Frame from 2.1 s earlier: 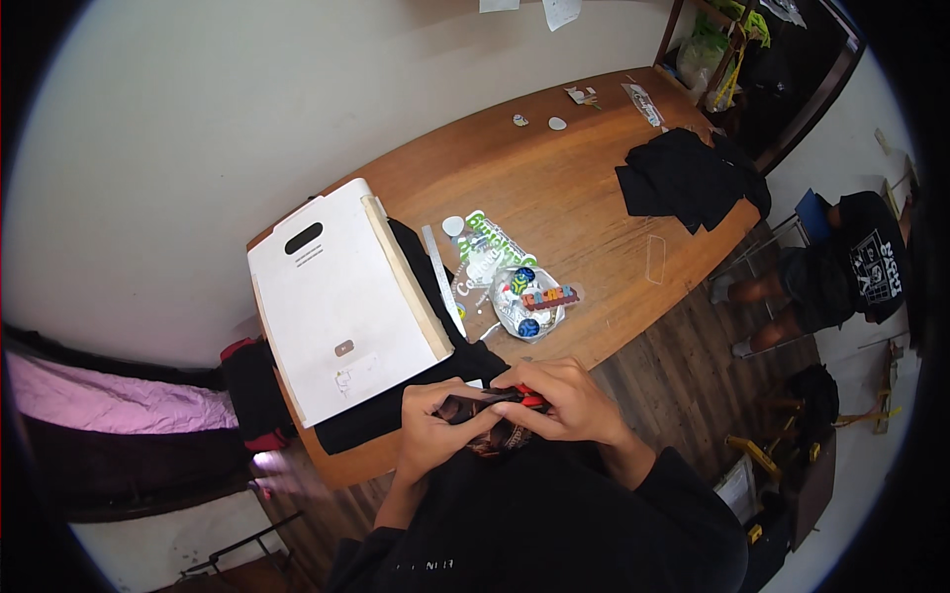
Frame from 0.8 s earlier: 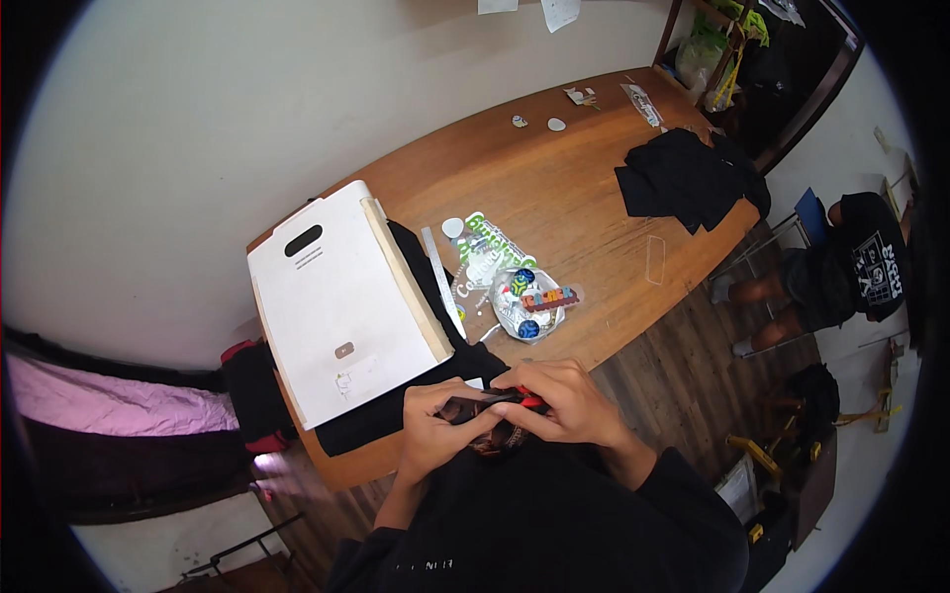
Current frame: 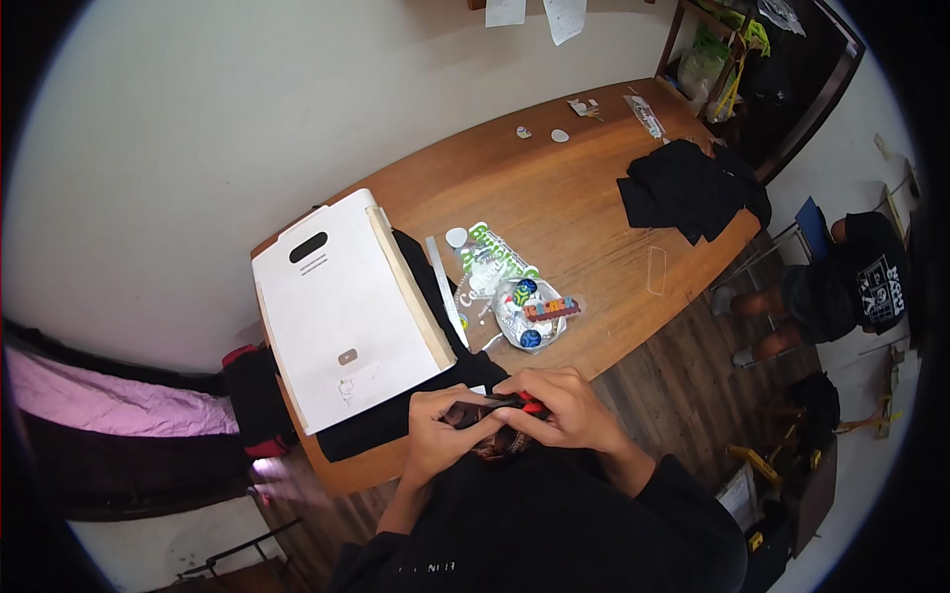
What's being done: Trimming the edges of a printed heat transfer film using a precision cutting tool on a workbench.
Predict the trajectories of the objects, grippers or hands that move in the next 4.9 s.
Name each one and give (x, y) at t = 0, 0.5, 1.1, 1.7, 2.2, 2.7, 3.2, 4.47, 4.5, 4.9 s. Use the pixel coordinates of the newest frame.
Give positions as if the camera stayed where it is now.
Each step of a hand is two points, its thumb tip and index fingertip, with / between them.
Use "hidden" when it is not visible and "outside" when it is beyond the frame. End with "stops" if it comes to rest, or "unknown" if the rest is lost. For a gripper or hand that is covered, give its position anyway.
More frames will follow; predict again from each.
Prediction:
printed heat transfer film: (493, 431) (493, 432) (489, 430) (495, 425) (491, 429) (476, 427) (456, 412) (458, 439) stops
red thread snips: (525, 403) (528, 402) (523, 402) (569, 350) (528, 387) (516, 390) (491, 386) (468, 390) stops
left hand: (495, 412)/(488, 400) (497, 414)/(491, 400) (491, 409)/(484, 399) (494, 403)/(490, 393) (497, 408)/(491, 396) (474, 409)/(469, 397) (444, 394)/(438, 381) (459, 406)/(450, 406) stops
right hand: (496, 413)/(500, 391) (499, 414)/(503, 390) (493, 406)/(496, 390) (545, 370)/(543, 332) (510, 413)/(491, 374) (488, 408)/(475, 390) (465, 409)/(448, 350) (449, 399)/(447, 378) stops

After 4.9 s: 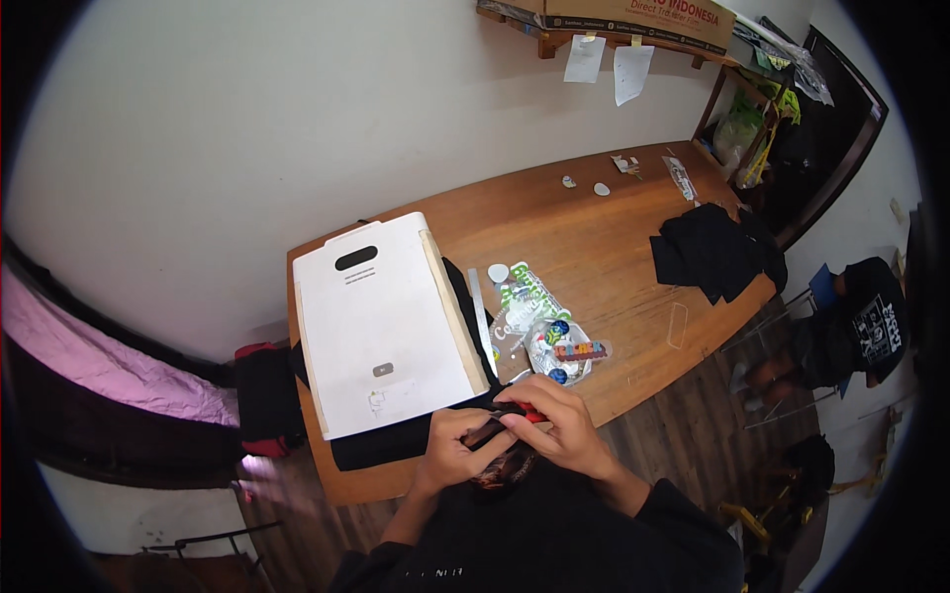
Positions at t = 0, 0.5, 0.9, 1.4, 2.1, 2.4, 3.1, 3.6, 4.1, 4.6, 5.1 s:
printed heat transfer film: (502, 460) (502, 463) (504, 464) (503, 467) (504, 463) (502, 458) (500, 413) (493, 397) (460, 388) (459, 361) (435, 358)
red thread snips: (522, 412) (525, 415) (528, 417) (532, 419) (544, 407) (536, 417) (594, 363) (611, 360) (570, 385) (545, 374) (603, 347)
left hand: (506, 430)/(493, 430) (507, 431)/(496, 431) (506, 435)/(499, 430) (510, 439)/(506, 428) (511, 438)/(509, 429) (510, 437)/(503, 430) (423, 413)/(414, 397) (409, 381)/(401, 364) (375, 372)/(367, 361) (401, 454)/(428, 357) (449, 371)/(442, 346)
right hand: (500, 418)/(501, 400) (500, 422)/(501, 403) (503, 421)/(503, 405) (509, 426)/(504, 410) (518, 412)/(513, 396) (510, 441)/(502, 406) (558, 355)/(558, 352) (578, 345)/(576, 346) (526, 396)/(531, 361) (503, 371)/(505, 362) (610, 311)/(576, 293)

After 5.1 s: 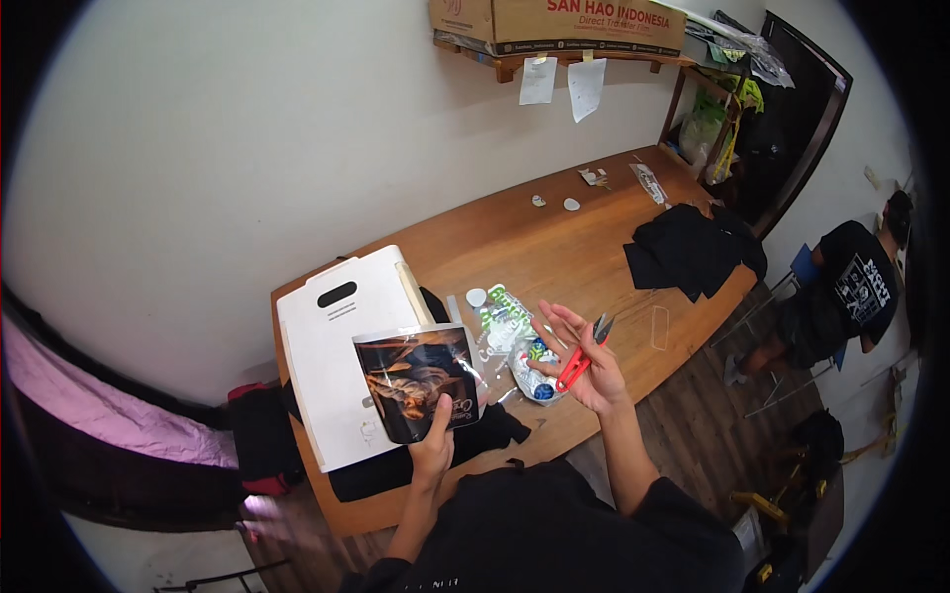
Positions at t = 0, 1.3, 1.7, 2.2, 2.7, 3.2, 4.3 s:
printed heat transfer film: (420, 382) (452, 372) (450, 384) (446, 393) (426, 402) (420, 412) (421, 416)
red thread snips: (582, 356) (560, 373) (516, 407) (531, 412) (523, 421) (507, 427) (504, 423)
left hand: (435, 394)/(426, 371) (434, 393)/(458, 365) (428, 405)/(452, 367) (469, 415)/(468, 396) (466, 418)/(464, 407) (459, 428)/(445, 412) (460, 435)/(449, 418)
right hand: (585, 320)/(549, 307) (545, 350)/(520, 338) (478, 406)/(474, 378) (486, 409)/(490, 389) (525, 410)/(499, 397) (489, 437)/(484, 415) (488, 433)/(483, 414)

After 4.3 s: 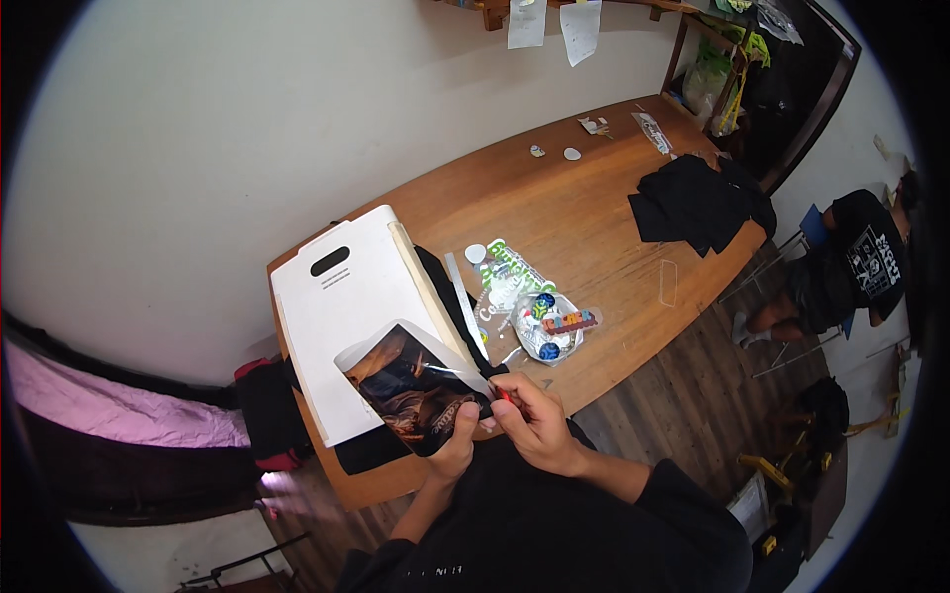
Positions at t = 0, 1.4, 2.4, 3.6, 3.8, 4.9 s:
printed heat transfer film: (416, 387) (420, 382) (423, 383) (428, 381) (431, 378) (437, 386)
left hand: (458, 405)/(445, 389) (466, 400)/(462, 387) (472, 405)/(465, 389) (473, 404)/(464, 382) (472, 409)/(464, 378) (474, 412)/(470, 392)
right hand: (485, 405)/(479, 384) (492, 395)/(485, 382) (496, 395)/(486, 383) (504, 383)/(490, 380) (508, 378)/(491, 375) (498, 382)/(483, 366)

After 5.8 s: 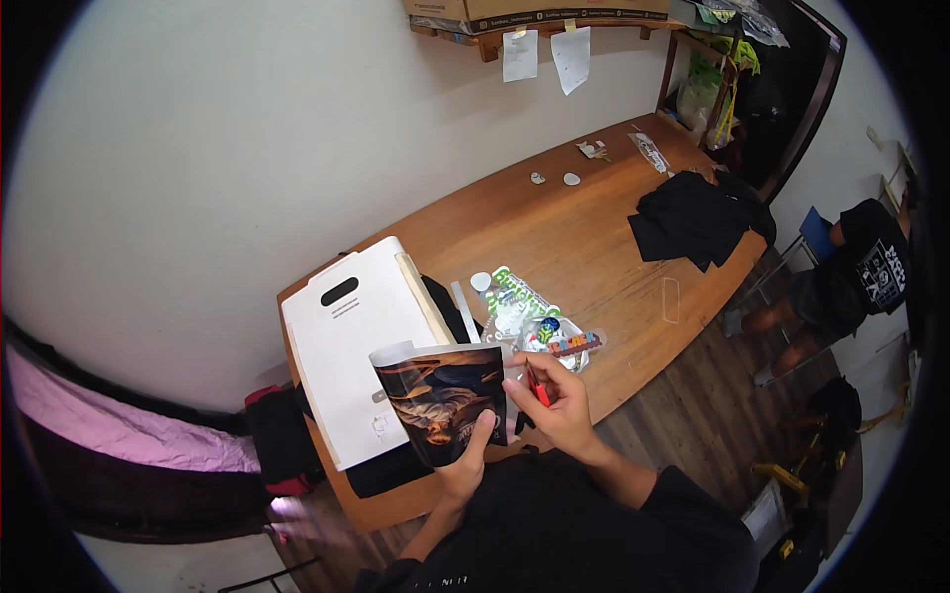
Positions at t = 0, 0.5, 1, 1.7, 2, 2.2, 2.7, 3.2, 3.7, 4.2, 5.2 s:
red thread snips: (537, 388) (515, 393) hidden hidden hidden hidden hidden hidden hidden hidden hidden
right hand: (505, 385)/(503, 361) (509, 402)/(500, 387) (511, 401)/(507, 388) (514, 400)/(508, 390) (517, 399)/(511, 389) (517, 398)/(512, 390) (517, 397)/(513, 387) (519, 395)/(513, 385) (520, 393)/(513, 386) (522, 393)/(517, 387) (526, 386)/(522, 382)

